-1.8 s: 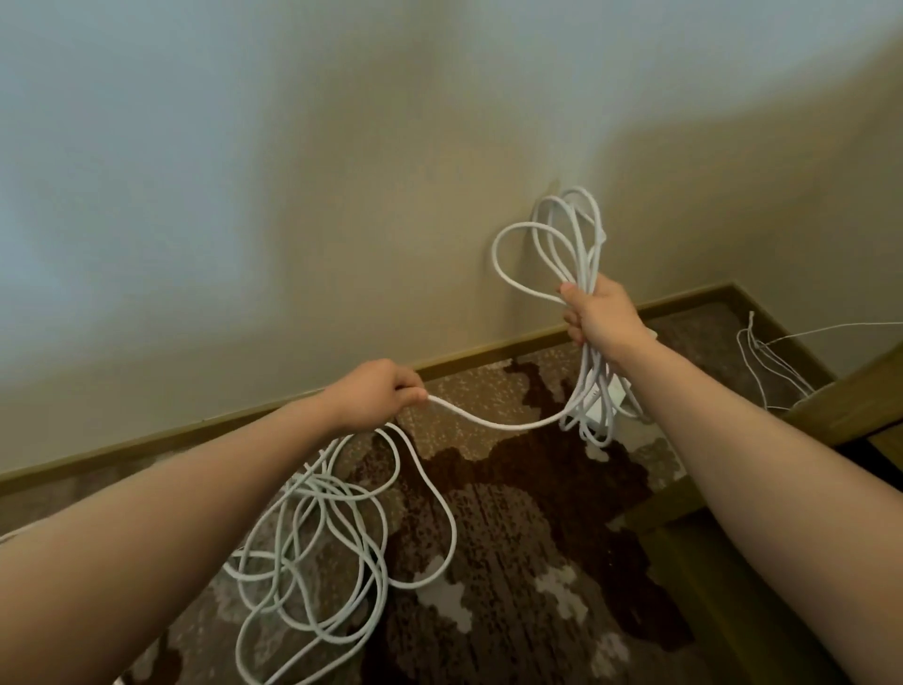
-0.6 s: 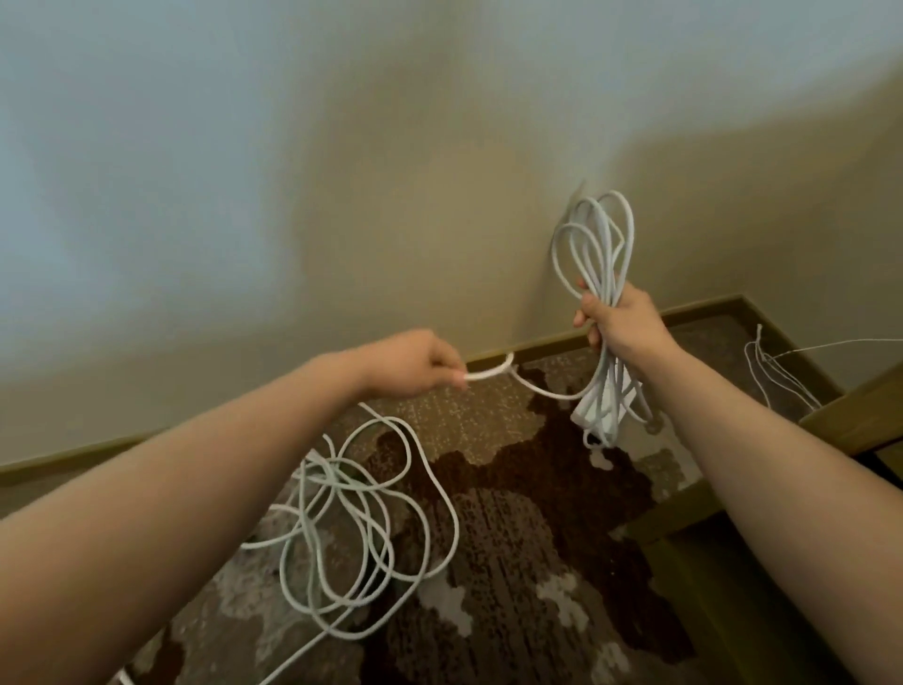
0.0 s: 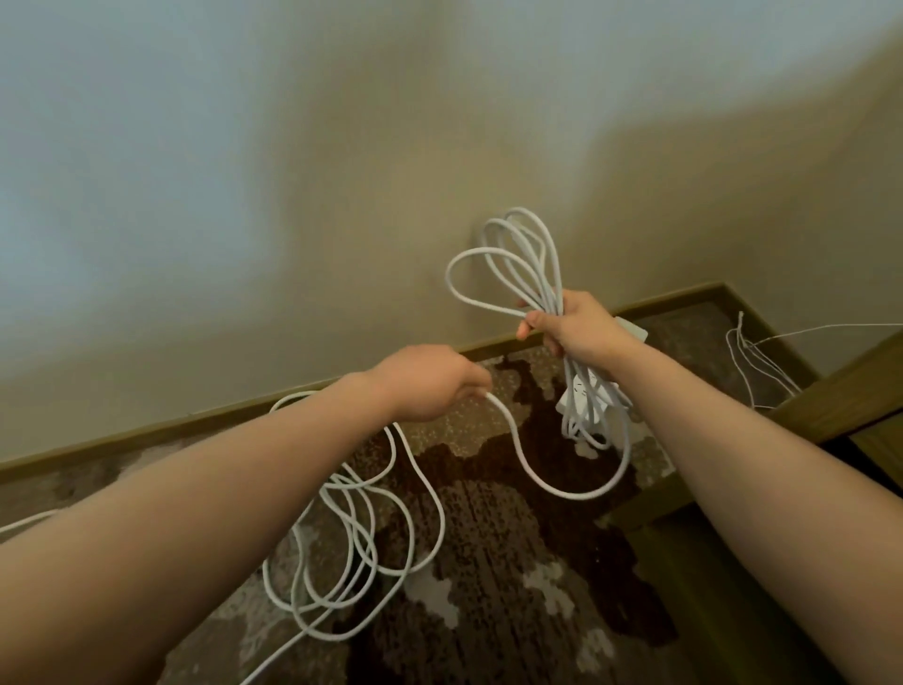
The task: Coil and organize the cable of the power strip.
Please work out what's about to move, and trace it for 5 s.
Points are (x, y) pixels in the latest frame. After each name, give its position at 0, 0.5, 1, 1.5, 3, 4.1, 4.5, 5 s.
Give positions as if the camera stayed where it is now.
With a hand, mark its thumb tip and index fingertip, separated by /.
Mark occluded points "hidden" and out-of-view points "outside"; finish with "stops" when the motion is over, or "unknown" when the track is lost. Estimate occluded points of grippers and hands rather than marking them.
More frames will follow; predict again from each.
long cable of the white power strip: (557, 325) (527, 344) (534, 357) (561, 330) (546, 347) (594, 312) (574, 323) (550, 331)
left hand: (482, 387)/(479, 393) (494, 338)/(486, 364) (408, 318)/(402, 339) (379, 348)/(376, 375) (352, 260)/(366, 275) (401, 340)/(403, 333) (429, 327)/(434, 329) (508, 338)/(511, 349)
right hand: (530, 314)/(520, 319) (500, 324)/(490, 325) (487, 344)/(496, 353) (522, 309)/(537, 325) (518, 343)/(512, 346) (573, 288)/(564, 290) (548, 297)/(536, 300) (521, 317)/(511, 310)

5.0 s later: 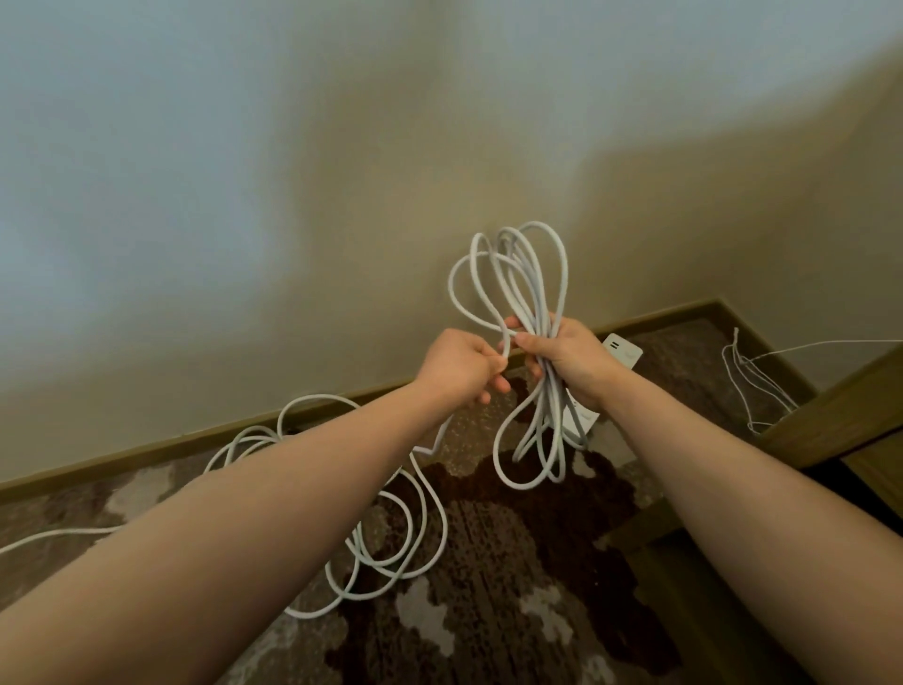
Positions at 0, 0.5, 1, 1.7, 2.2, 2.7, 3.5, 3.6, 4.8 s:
long cable of the white power strip: (543, 350) (546, 339) (551, 332) (539, 344) (509, 354) (488, 345) (560, 324) (578, 323) (540, 350)
left hand: (501, 357)/(504, 368) (511, 354)/(516, 372) (493, 307)/(487, 317) (453, 301)/(443, 303) (540, 277)/(477, 261) (469, 264)/(462, 266) (454, 451)/(440, 481) (408, 458)/(388, 486) (504, 358)/(500, 369)
right hand: (515, 336)/(505, 329) (512, 329)/(509, 311) (524, 319)/(530, 299) (507, 337)/(511, 357) (481, 352)/(492, 369) (476, 379)/(480, 379) (542, 322)/(549, 336) (560, 319)/(562, 333) (516, 340)/(521, 364)

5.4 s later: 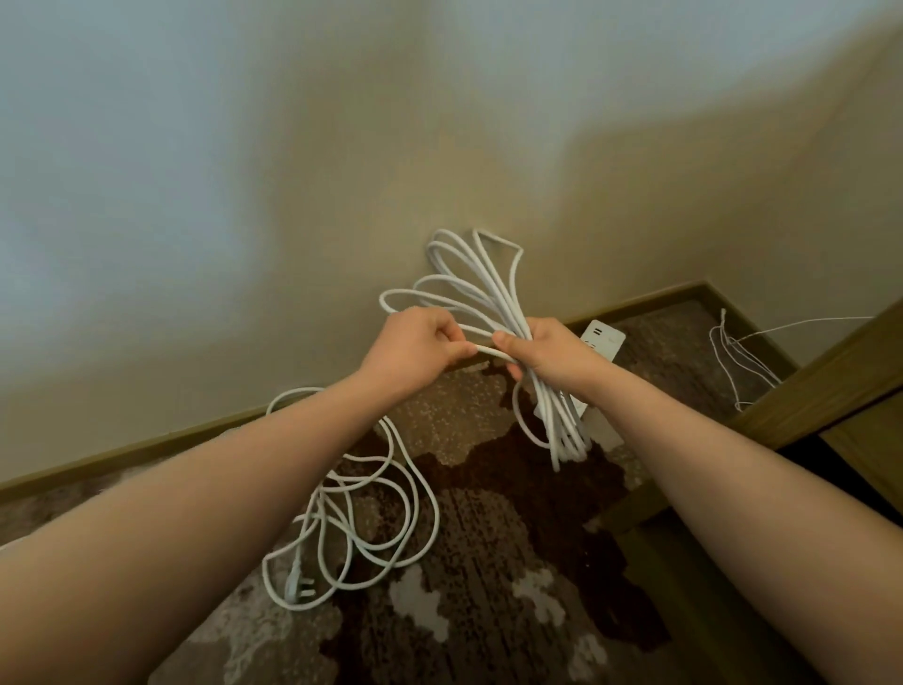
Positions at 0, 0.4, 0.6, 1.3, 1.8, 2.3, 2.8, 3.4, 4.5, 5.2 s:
long cable of the white power strip: (519, 342) (496, 363) (515, 335) (519, 326) (526, 324) (530, 330) (484, 356) (490, 343) (554, 315) (603, 308)
left hand: (476, 348)/(462, 353) (434, 317)/(419, 323) (410, 329)/(398, 345) (362, 380)/(363, 412) (385, 362)/(398, 383) (405, 345)/(419, 366) (456, 342)/(476, 343) (455, 305)/(483, 289) (595, 289)/(586, 279) (638, 290)/(632, 281)
right hand: (494, 331)/(504, 357) (476, 374)/(479, 365) (502, 340)/(511, 343) (515, 322)/(531, 336) (519, 317)/(533, 335) (521, 321)/(537, 342) (476, 351)/(480, 362) (474, 346)/(475, 344) (518, 367)/(526, 394) (577, 360)/(575, 361)

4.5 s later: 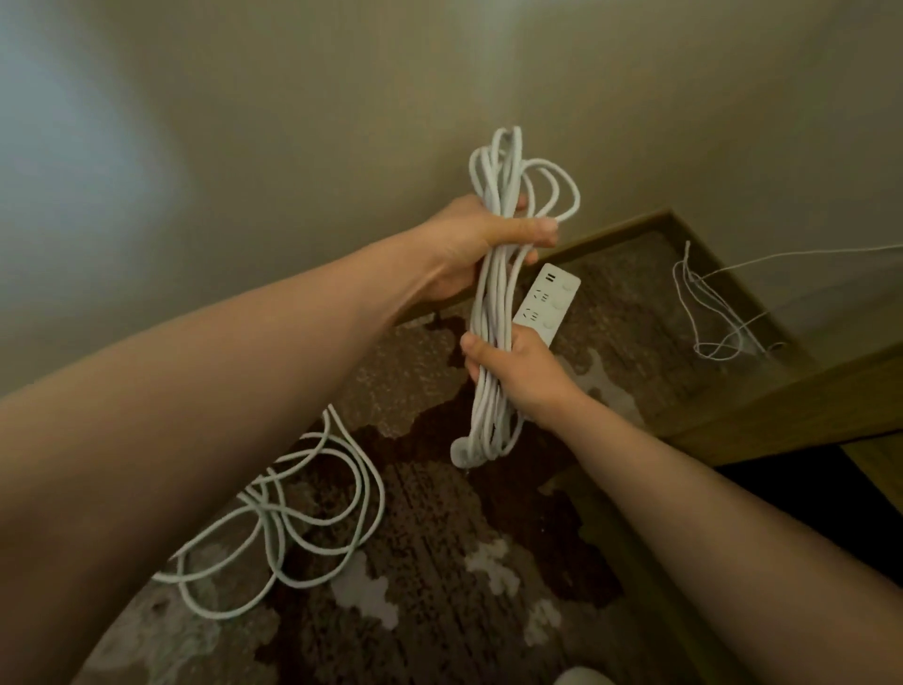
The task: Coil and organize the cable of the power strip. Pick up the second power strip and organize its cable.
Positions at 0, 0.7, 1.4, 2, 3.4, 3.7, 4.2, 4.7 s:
white power strip: (539, 314) (539, 314) (523, 314) (534, 298) (517, 294) stops
long cable of the white power strip: (497, 290) (551, 293) (598, 379) (584, 364) (598, 330) (524, 353) stops
white cable of the blue-socket power strip: (289, 508) (289, 508) (289, 508) (289, 508) (289, 508) (289, 508) (289, 508) (218, 485)
left hand: (554, 235)/(542, 220) (604, 228)/(596, 217) (524, 378)/(533, 354) (479, 331)/(508, 305) (366, 346)/(399, 343) (178, 422)/(208, 406) (8, 602)/(34, 536) outside
right hand: (461, 333)/(472, 365) (531, 316)/(529, 318) (583, 354)/(586, 357) (559, 346)/(579, 353) (531, 297)/(541, 277) (245, 353)/(247, 362) (67, 570)/(82, 503) (87, 493)/(137, 478)

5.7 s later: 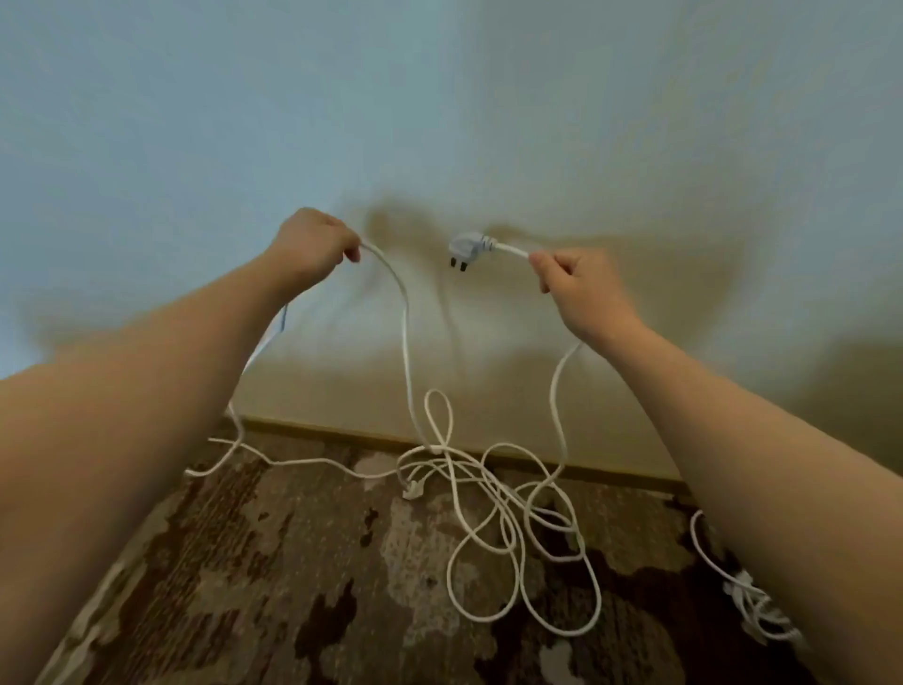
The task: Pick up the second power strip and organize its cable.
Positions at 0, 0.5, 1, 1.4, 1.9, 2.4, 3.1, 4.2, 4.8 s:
power strip with blue sockets: (271, 328) (173, 430) (173, 430) (173, 430) (173, 430) (173, 430) (294, 478) hidden (538, 424)
white cable of the blue-socket power strip: (515, 410) (533, 437) (544, 414) (521, 416) (514, 366) (528, 295) (518, 175) (537, 196) (520, 239)
left hand: (356, 245)/(361, 259) (477, 427)/(478, 398) (569, 447)/(576, 452) (432, 454)/(421, 472) (477, 288)/(489, 305) (532, 428)/(535, 417) (470, 71)/(491, 78) (507, 407)/(514, 414) (490, 183)/(508, 209)
right hand: (534, 251)/(549, 293) (526, 300)/(524, 328) (554, 258)/(546, 289) (587, 317)/(591, 343) (508, 381)/(509, 384) (549, 268)/(553, 295) (569, 168)/(566, 199) (578, 178)/(569, 209) (545, 232)/(534, 251)

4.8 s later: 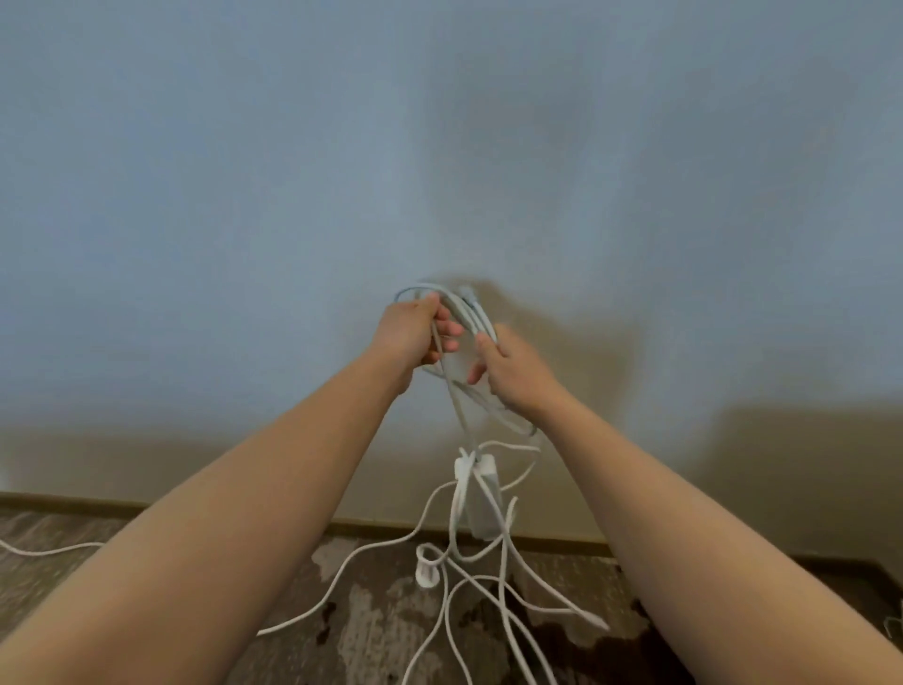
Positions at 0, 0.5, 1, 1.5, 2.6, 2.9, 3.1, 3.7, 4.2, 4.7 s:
power strip with blue sockets: (481, 494) (404, 527) (443, 505) (464, 499) (516, 485) (490, 485) (476, 516) (485, 543) (589, 534) (643, 499)
white cable of the blue-socket power strip: (459, 339) (416, 397) (433, 387) (468, 373) (482, 375) (500, 351) (522, 378) (576, 551) stops
white power cable with plug: (480, 586) (480, 586) (449, 610) (433, 598) (459, 668) stops
left hand: (433, 296)/(448, 317) (395, 335)/(407, 355) (466, 480)/(442, 472) (385, 465)/(385, 477) (470, 511)/(470, 465) (525, 474)/(503, 434) (514, 508)/(501, 478) (529, 517)/(519, 502) (578, 502)/(587, 511) (617, 515)/(614, 510)
right hand: (479, 333)/(472, 346) (420, 401)/(412, 418) (449, 394)/(448, 410) (486, 381)/(485, 394) (503, 376)/(501, 391) (519, 343)/(514, 355) (541, 371)/(537, 384) (574, 509)/(575, 511) (592, 556)/(591, 496) (666, 483)/(660, 490)

